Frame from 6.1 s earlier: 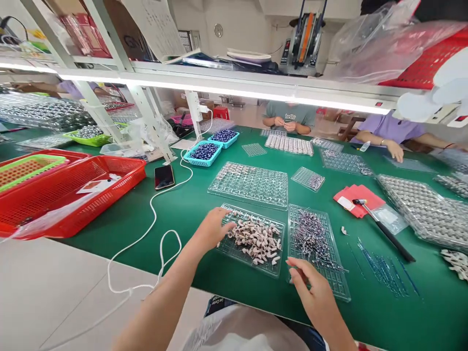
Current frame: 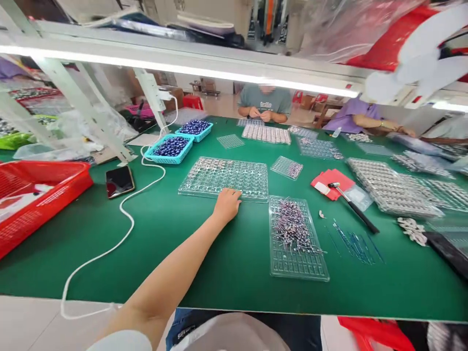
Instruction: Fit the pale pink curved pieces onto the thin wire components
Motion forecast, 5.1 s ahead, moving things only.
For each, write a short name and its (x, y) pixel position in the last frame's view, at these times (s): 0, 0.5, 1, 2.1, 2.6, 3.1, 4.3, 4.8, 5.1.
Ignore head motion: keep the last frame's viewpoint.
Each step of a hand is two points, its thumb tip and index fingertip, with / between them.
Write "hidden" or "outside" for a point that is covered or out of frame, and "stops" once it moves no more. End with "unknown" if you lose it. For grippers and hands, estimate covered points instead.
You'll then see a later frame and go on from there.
large clear compartment tray: (225, 178) (224, 178) (227, 181) (232, 188) stops
clear tray of thin wire components: (295, 235) (295, 235) (298, 234) (303, 236) stops
thin wire component: hidden hidden hidden hidden hidden hidden hidden (284, 241) (273, 239)
left hand: (240, 200)/(242, 197) (242, 195)/(245, 197) (247, 202)/(249, 204) (272, 241)/(277, 240) (274, 246)/(280, 247) (272, 243)/(279, 240) (281, 252)/(288, 245) (283, 244)/(283, 246) (271, 238)/(273, 246)

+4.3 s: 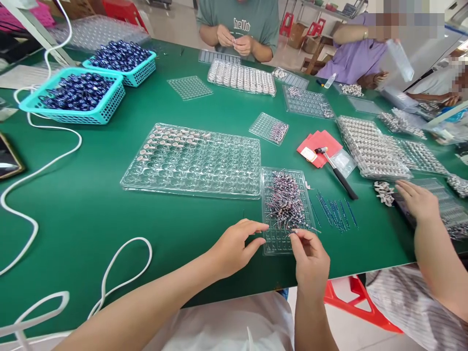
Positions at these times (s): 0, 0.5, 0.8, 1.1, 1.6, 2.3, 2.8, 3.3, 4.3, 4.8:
translucent gray grid tray: (400, 59) (400, 59) (400, 59) (400, 59) (312, 117) (310, 114) (312, 95) (298, 80) (145, 244) (158, 234)
thin wire component: hidden (266, 233) (252, 231) (250, 230) (239, 201) (238, 198) (236, 199) (229, 205) (65, 223) (191, 247)
left hand: (262, 239)/(270, 230) (264, 241)/(264, 239) (249, 231)/(252, 238) (250, 228)/(251, 237) (233, 203)/(236, 209) (232, 199)/(234, 207) (232, 199)/(233, 207) (226, 205)/(229, 208) (65, 228)/(72, 231) (182, 250)/(190, 251)
right hand: (292, 235)/(294, 233) (267, 237)/(268, 236) (259, 237)/(257, 230) (261, 241)/(256, 234) (303, 137)/(306, 136) (297, 127)/(302, 121) (310, 120)/(320, 116) (321, 122)/(326, 115) (187, 282)/(174, 275) (241, 259)/(234, 249)

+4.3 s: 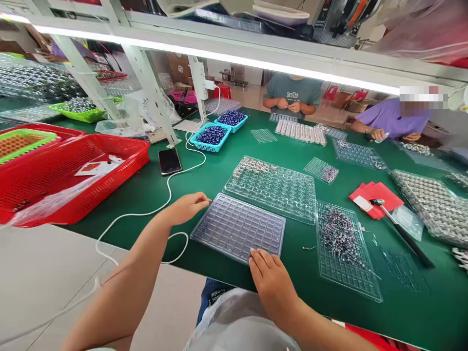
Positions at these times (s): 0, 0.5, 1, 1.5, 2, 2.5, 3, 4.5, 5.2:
translucent gray grid tray: (240, 228) (250, 224) stops
thin wire component: (211, 201) (274, 237) (315, 253) (308, 248) (307, 248) (307, 250) (310, 250) (315, 248) (324, 249)
left hand: (214, 203)/(208, 207) (270, 236)/(271, 241) (312, 253)/(313, 258) (309, 246)/(305, 252) (308, 247)/(303, 255) (307, 248)/(304, 254) (312, 247)/(308, 254) (267, 171)/(264, 167) (319, 229)/(319, 225)
right hand: (256, 270)/(248, 261) (305, 263)/(300, 252) (321, 258)/(317, 254) (314, 257)/(311, 249) (313, 255)/(309, 248) (311, 258)/(308, 251) (314, 259)/(312, 252) (323, 253)/(320, 254) (334, 256)/(331, 253)

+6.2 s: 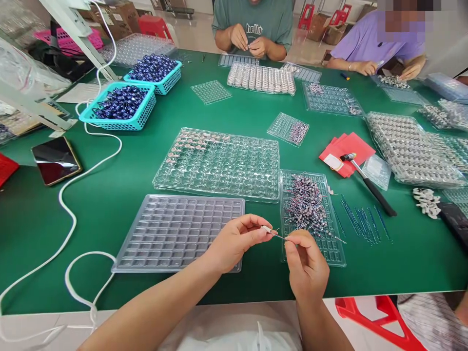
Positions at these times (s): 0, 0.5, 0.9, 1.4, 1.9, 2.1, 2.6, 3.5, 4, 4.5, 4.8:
pale pink curved piece: (266, 230) (266, 230) (267, 230) (271, 233) (270, 235) (271, 236) (272, 239) (272, 242) (272, 241) (255, 230) (214, 236)
left hand: (269, 231)/(268, 228) (271, 232)/(269, 229) (269, 233)/(268, 227) (270, 237)/(271, 232) (268, 238)/(273, 235) (268, 238)/(273, 234) (269, 241)/(274, 237) (269, 242)/(276, 242) (268, 241)/(276, 242) (252, 234)/(255, 231) (215, 231)/(221, 220)
right hand: (289, 246)/(286, 244) (287, 243)/(284, 241) (285, 243)/(282, 242) (282, 242)/(277, 236) (280, 244)/(275, 235) (279, 246)/(276, 233) (280, 246)/(278, 241) (279, 249)/(277, 242) (279, 248)/(276, 242) (284, 246)/(285, 226) (284, 238)/(278, 235)

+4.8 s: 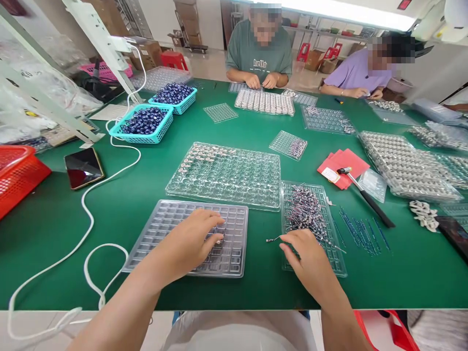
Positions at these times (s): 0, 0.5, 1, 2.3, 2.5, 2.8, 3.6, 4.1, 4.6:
thin wire component: (273, 239) (275, 242) (275, 245) (273, 244) (272, 241) (271, 242) (269, 245) (275, 250) (270, 250)
left hand: (221, 233)/(226, 224) (265, 250)/(274, 230) (273, 247)/(273, 251) (267, 243)/(272, 248) (267, 239)/(270, 248) (266, 242)/(269, 247) (271, 244)/(267, 247) (275, 248)/(268, 250) (233, 170)/(234, 172)
right hand: (285, 244)/(280, 241) (276, 244)/(274, 246) (281, 248)/(279, 247) (277, 247)/(275, 249) (276, 247)/(273, 241) (276, 249)/(272, 242) (277, 250)/(273, 250) (283, 254)/(282, 256) (281, 255)/(280, 258)

